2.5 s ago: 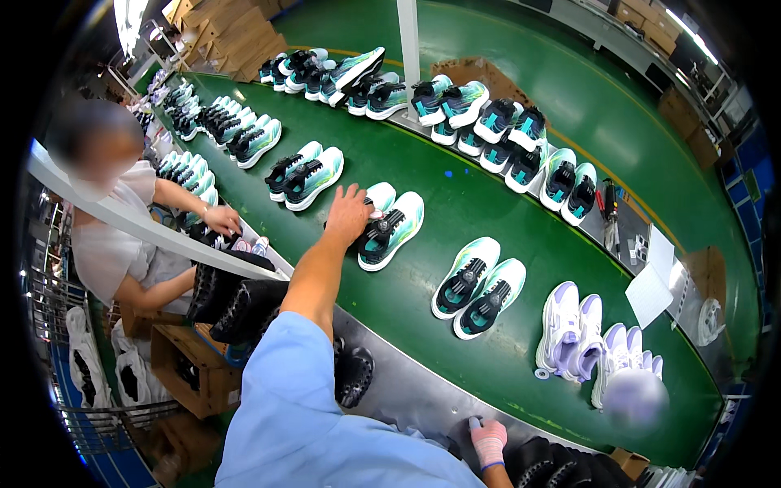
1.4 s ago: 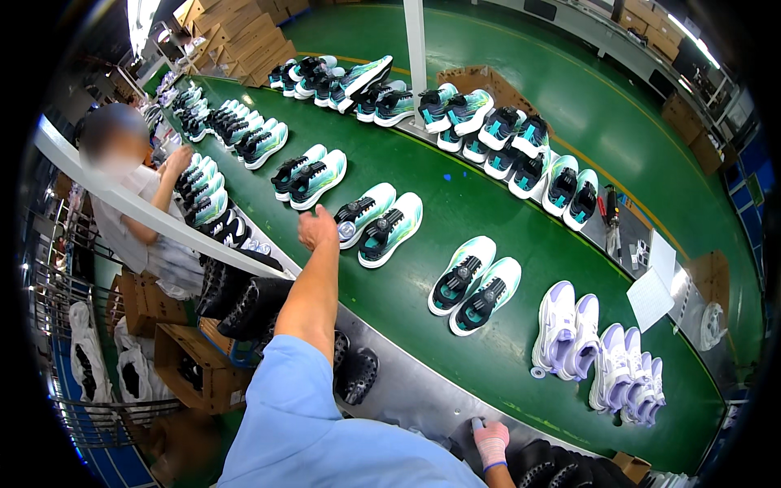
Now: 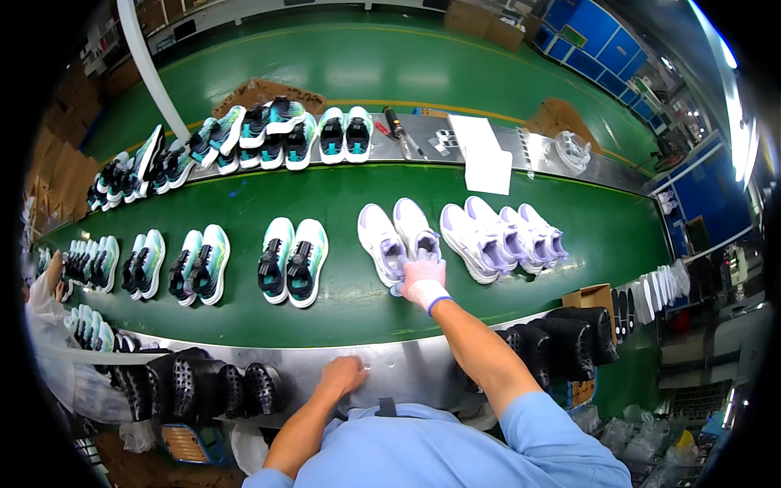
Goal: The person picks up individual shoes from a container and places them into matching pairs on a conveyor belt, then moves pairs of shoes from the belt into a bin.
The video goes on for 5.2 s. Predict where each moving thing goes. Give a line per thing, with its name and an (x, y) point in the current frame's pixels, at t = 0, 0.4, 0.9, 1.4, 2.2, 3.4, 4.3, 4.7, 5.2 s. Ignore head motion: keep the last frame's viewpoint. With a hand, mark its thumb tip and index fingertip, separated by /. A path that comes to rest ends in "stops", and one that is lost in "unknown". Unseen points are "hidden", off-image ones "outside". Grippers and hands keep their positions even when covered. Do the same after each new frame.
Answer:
pair of white and lavender sneakers: (399, 242) (385, 258) (378, 263) (376, 261) (313, 267) stops
pair of white and lavender sneakers: (478, 238) (478, 238) (473, 238) (445, 249) (428, 249) stops
pair of white and lavender sneakers: (533, 238) (533, 238) (533, 238) (533, 238) (517, 235) (547, 240) (547, 240) (530, 242) (530, 240)
left hand: (365, 374)/(356, 372) (355, 370)/(340, 352) (360, 377)/(339, 347) (380, 297)/(349, 272) (392, 311)/(398, 292) (419, 306)/(408, 286) (411, 321)/(411, 314) (384, 361)/(382, 359) (358, 377)/(354, 378)
right hand: (401, 285)/(403, 264) (390, 297)/(392, 289) (489, 254)/(504, 251) (461, 264)/(467, 260) (515, 241)/(521, 245) (490, 255)/(493, 257) (512, 239)/(514, 246) (532, 247)/(539, 247) (547, 247)/(551, 243)

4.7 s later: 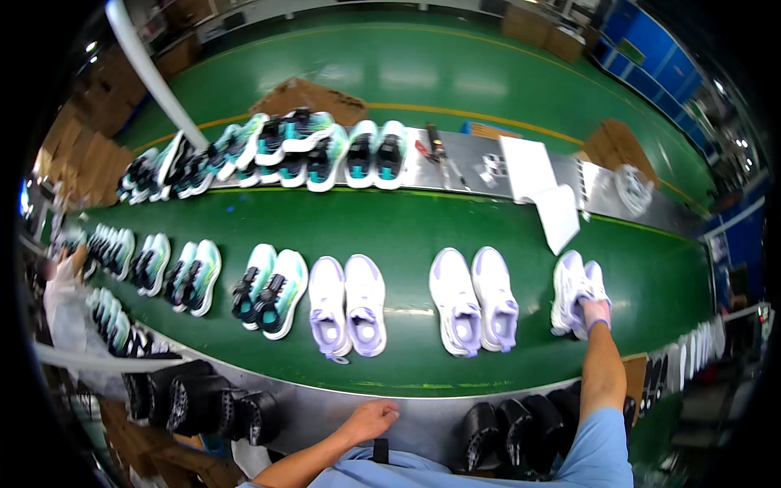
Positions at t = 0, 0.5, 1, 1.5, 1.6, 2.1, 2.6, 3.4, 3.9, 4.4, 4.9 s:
pair of white and lavender sneakers: (580, 294) (580, 294) (482, 477) stops
left hand: (396, 414)/(395, 409) (368, 421)/(365, 419) (374, 414)/(372, 409) (362, 427)/(362, 422) stops
right hand: (581, 301)/(588, 300) (597, 302)/(602, 297) (444, 321)/(453, 330) (398, 416)/(394, 425) stops

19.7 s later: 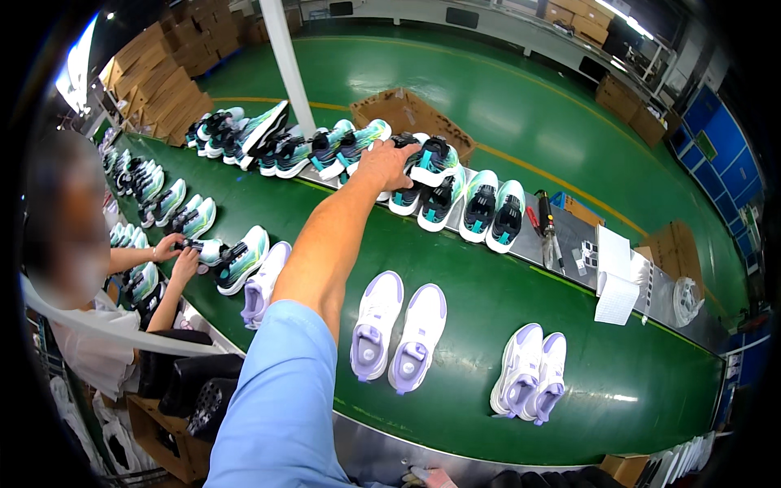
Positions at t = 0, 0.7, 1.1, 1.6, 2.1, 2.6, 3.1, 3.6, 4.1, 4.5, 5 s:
pair of teal and black sneakers: (417, 157) (418, 160) (478, 218) (426, 429) (415, 434) (453, 438) (592, 389) (577, 396) (560, 405) stops
left hand: (408, 185)/(416, 146) (413, 179)/(407, 160) (449, 248)/(444, 218) (428, 465)/(421, 451) (376, 433)/(375, 422) (369, 449)/(366, 437) (382, 457)/(383, 438) (378, 448)/(381, 432) (384, 451)/(386, 436) (385, 452)/(385, 441) (386, 454)/(387, 443)
right hand: (413, 472)/(407, 478) (414, 474)/(406, 483) (405, 464)/(397, 471) (463, 456)/(454, 451) (397, 468)/(409, 446) (438, 469)/(456, 457) (570, 411)/(584, 399) (566, 423)/(578, 413) (453, 272)/(462, 237) (329, 178)/(334, 153) (331, 171)/(341, 153)

